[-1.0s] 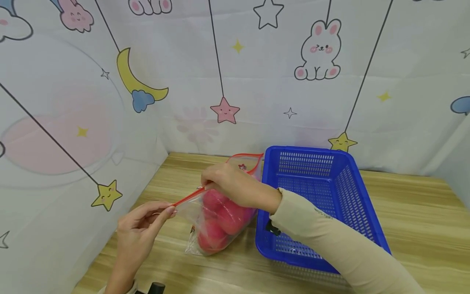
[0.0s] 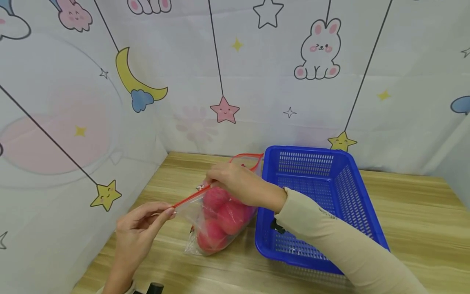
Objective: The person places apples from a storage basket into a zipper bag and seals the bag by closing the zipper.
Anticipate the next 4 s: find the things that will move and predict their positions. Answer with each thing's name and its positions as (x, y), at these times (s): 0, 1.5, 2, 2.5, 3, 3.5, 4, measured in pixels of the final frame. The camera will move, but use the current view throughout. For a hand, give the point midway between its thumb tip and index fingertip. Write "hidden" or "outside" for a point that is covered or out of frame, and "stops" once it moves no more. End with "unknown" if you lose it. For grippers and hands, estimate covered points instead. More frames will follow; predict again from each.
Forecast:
right hand: (207, 186) (217, 183) (220, 182) (219, 181) (220, 181) (220, 180) (223, 178)

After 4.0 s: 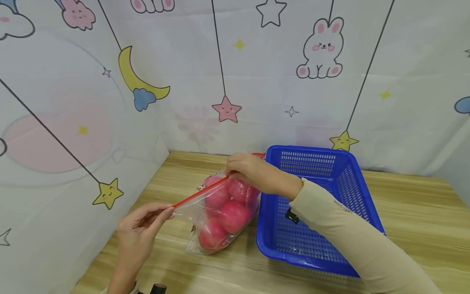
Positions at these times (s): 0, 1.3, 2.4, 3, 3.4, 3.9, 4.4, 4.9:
clear zipper bag of red apples: (222, 206) (221, 206) (221, 206) (221, 206) (222, 206) (223, 201) (224, 181) (232, 163)
right hand: (225, 177) (236, 171) (245, 166) (251, 163) (257, 161) (258, 157) (262, 144) (266, 135)

